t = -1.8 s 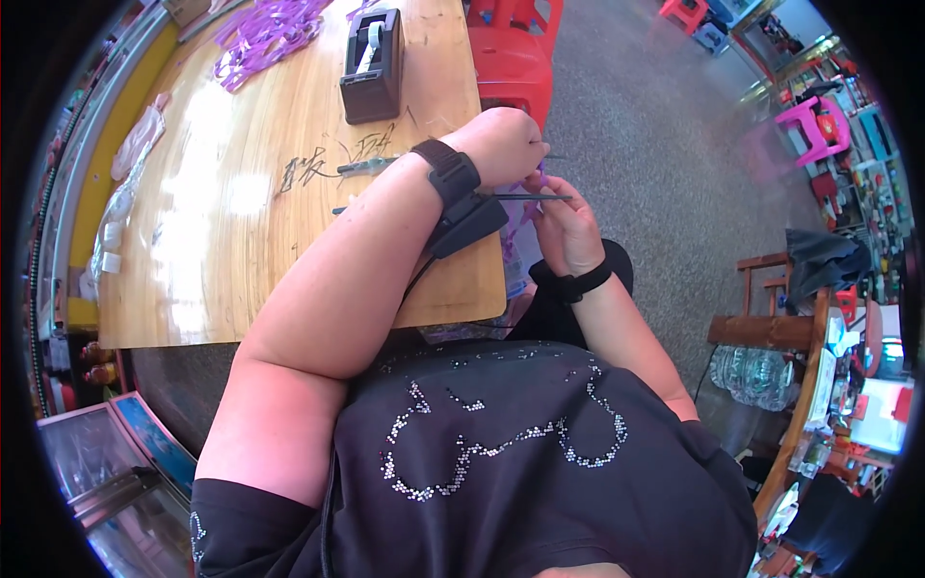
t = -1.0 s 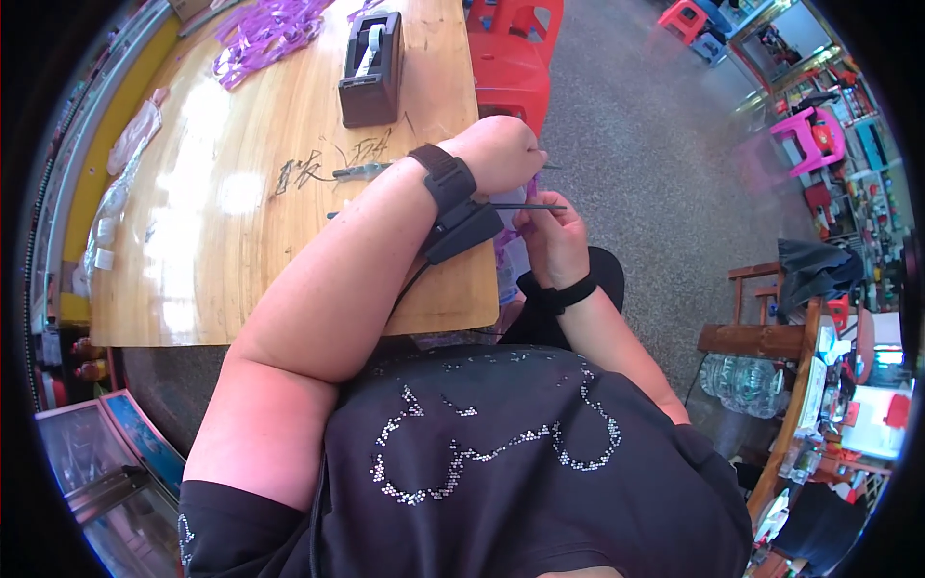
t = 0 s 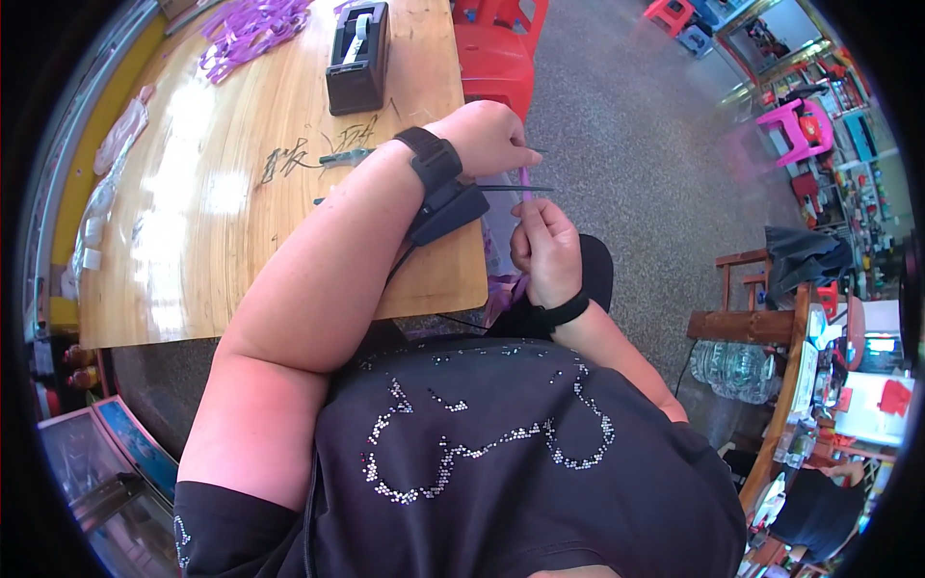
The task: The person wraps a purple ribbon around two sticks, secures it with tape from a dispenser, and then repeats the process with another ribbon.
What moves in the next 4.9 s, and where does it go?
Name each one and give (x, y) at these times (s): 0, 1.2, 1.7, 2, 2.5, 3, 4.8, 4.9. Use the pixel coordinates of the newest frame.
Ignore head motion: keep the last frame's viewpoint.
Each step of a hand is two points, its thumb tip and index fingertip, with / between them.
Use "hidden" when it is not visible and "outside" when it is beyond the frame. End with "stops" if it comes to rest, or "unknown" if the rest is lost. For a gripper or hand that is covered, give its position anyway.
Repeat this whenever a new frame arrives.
purple ribbon: (525, 182) (569, 153) (528, 151) (526, 157) (522, 167) stops
left hand: (534, 159)/(509, 155) (545, 177)/(547, 176) (535, 93)/(534, 104) (537, 87)/(538, 101) (516, 131)/(513, 128) (514, 140)/(513, 138) stops
right hand: (530, 204)/(517, 213) (606, 122)/(585, 138) (574, 114)/(558, 117) (521, 132)/(514, 126) (516, 132)/(511, 134) (536, 144)/(525, 150) (534, 201)/(517, 215) (535, 202)/(518, 217)

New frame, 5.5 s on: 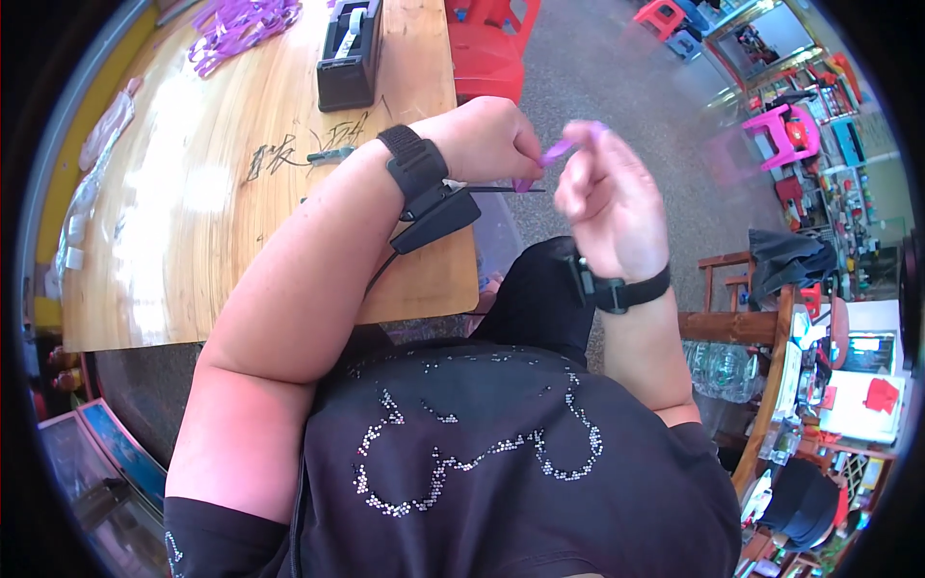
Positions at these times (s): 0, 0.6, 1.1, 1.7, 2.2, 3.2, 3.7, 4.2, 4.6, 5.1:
purple ribbon: (546, 159) (523, 158) (530, 134) (527, 135) (535, 136) (533, 148) (531, 153) (527, 155) (518, 167) (517, 174)
left hand: (530, 176)/(527, 170) (544, 128)/(532, 129) (532, 80)/(529, 77) (526, 74)/(528, 87) (548, 72)/(541, 84) (545, 88)/(563, 53) (549, 86)/(571, 52) (506, 66)/(513, 47) (512, 131)/(509, 124) (496, 144)/(506, 146)
right hand: (614, 136)/(578, 131) (527, 149)/(522, 144) (524, 147)/(519, 153) (523, 146)/(517, 153) (526, 147)/(519, 155) (548, 132)/(547, 116) (542, 117)/(534, 111) (530, 109)/(526, 110) (510, 121)/(504, 125) (523, 132)/(512, 132)

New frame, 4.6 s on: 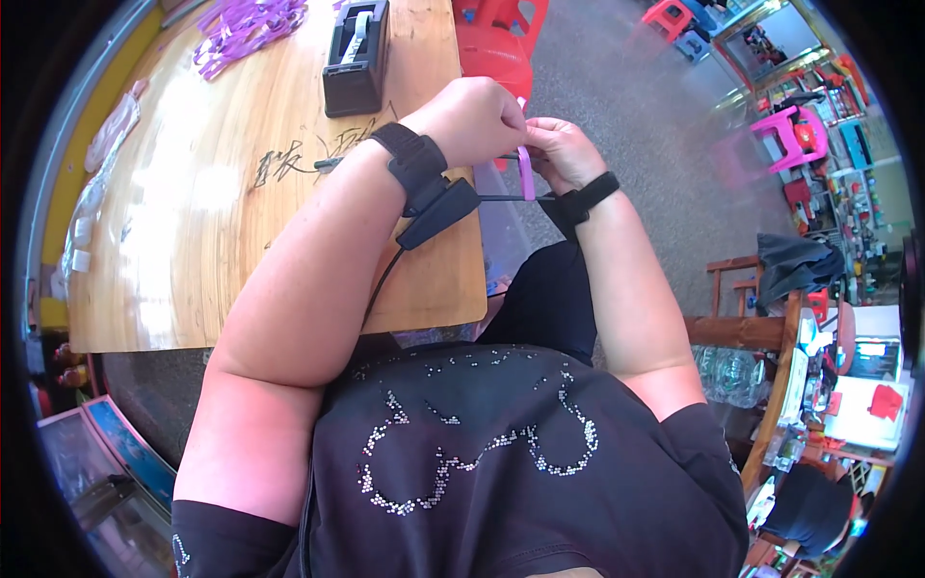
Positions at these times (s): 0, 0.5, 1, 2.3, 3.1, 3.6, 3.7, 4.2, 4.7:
purple ribbon: (526, 173) (525, 179) (528, 177) (529, 177) (527, 179) (525, 181) (523, 179) (525, 195) (524, 190)
left hand: (519, 137)/(517, 130) (504, 150)/(514, 151) (507, 149)/(514, 156) (511, 147)/(515, 150) (518, 224)/(524, 232) (539, 228)/(542, 217) (539, 228)/(535, 215) (554, 233)/(561, 226) (559, 227)/(565, 231)
right hand: (518, 126)/(512, 130) (532, 136)/(520, 136) (533, 172)/(516, 156) (525, 208)/(510, 208) (534, 207)/(517, 219) (573, 172)/(548, 168) (549, 113)/(521, 103) (369, 50)/(374, 57) (348, 77)/(351, 80)

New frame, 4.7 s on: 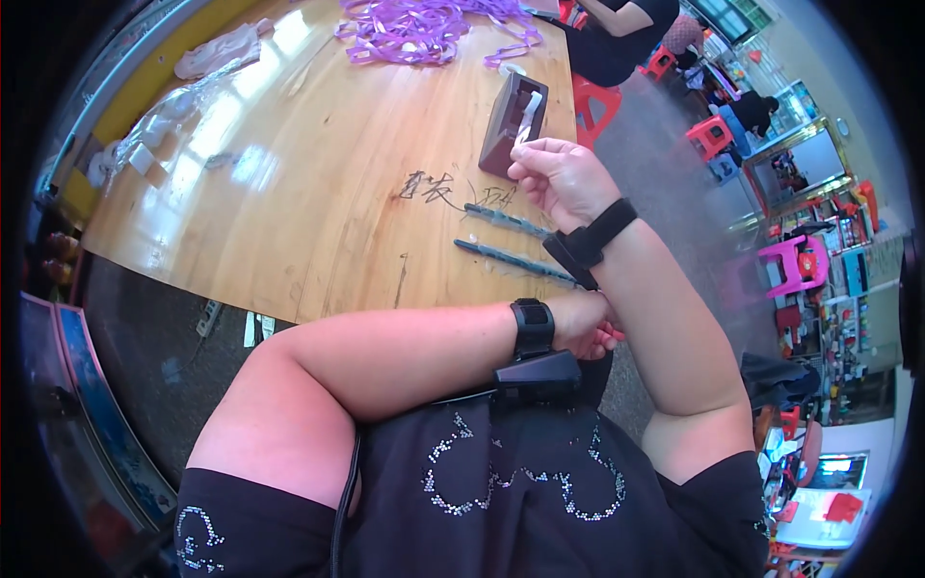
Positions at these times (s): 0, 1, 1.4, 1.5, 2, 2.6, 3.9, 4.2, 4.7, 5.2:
piece of clear tape: (520, 139) (614, 241) (614, 266) (612, 265) (609, 276) (611, 278) (613, 277) hidden hidden hidden
left hand: (624, 320)/(628, 324) (619, 328)/(615, 312) (618, 328)/(613, 308) (617, 327)/(613, 306) (612, 330)/(605, 306) (621, 330)/(619, 311) (620, 332)/(604, 308) (621, 331)/(607, 307) (620, 329)/(618, 313) (619, 323)/(618, 311)
right hand: (522, 147)/(521, 151) (616, 239)/(601, 226) (602, 269)/(597, 249) (600, 273)/(597, 252) (638, 270)/(631, 271) (630, 275)/(605, 278) (605, 272)/(621, 282) (634, 266)/(636, 271) (601, 277)/(582, 279) (600, 279)/(589, 278)

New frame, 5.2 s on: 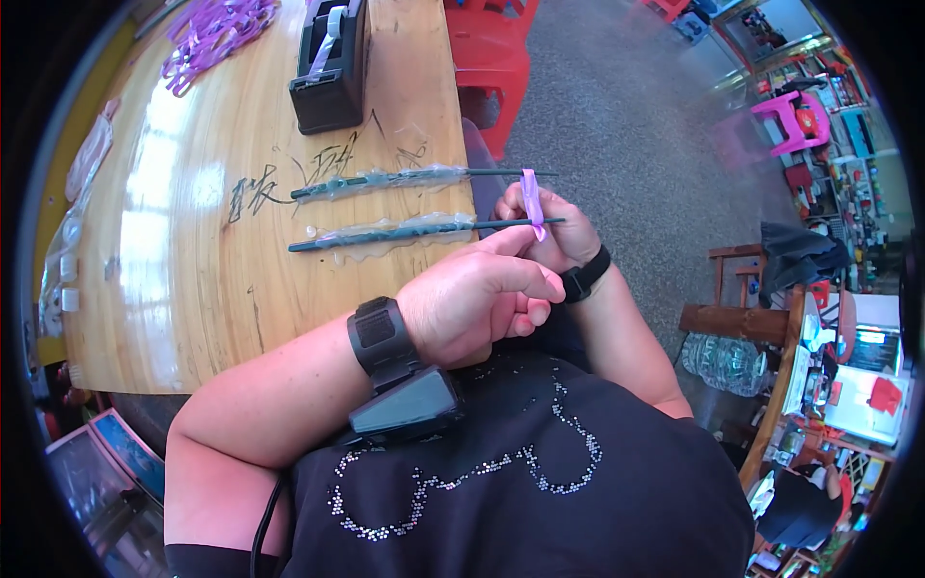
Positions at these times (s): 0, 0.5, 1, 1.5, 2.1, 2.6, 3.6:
piece of clear tape: hidden hidden (536, 197) (544, 185) (544, 195) (541, 185) (552, 184)
right hand: (531, 197)/(514, 201) (539, 191)/(522, 193) (548, 190)/(532, 191) (563, 185)/(542, 191) (571, 190)/(545, 193) (555, 176)/(550, 188) (566, 178)/(564, 189)

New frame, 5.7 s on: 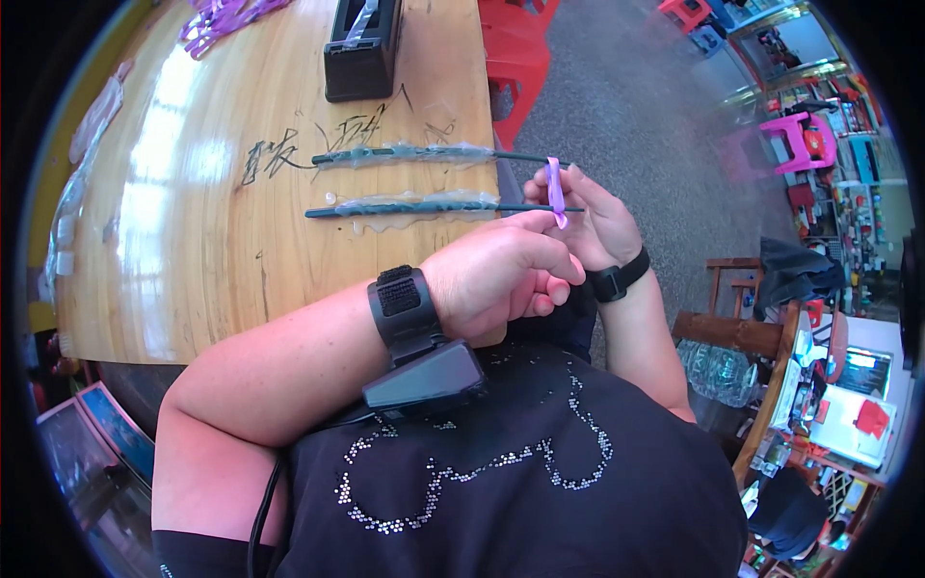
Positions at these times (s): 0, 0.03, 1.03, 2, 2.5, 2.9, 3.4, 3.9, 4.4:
purple ribbon: hidden hidden hidden (229, 8) outside (152, 70) (139, 160) (135, 214) (108, 278)
left hand: (575, 266)/(578, 234) (576, 266)/(579, 233) (552, 220)/(581, 210) (260, 22)/(254, 22) unknown
right hand: (573, 170)/(545, 173) (569, 169)/(543, 174) (559, 211)/(543, 203) (576, 251)/(562, 241) (573, 252)/(559, 241) (579, 257)/(566, 246) (574, 258)/(561, 245) (624, 226)/(617, 211) (526, 298)/(510, 199)

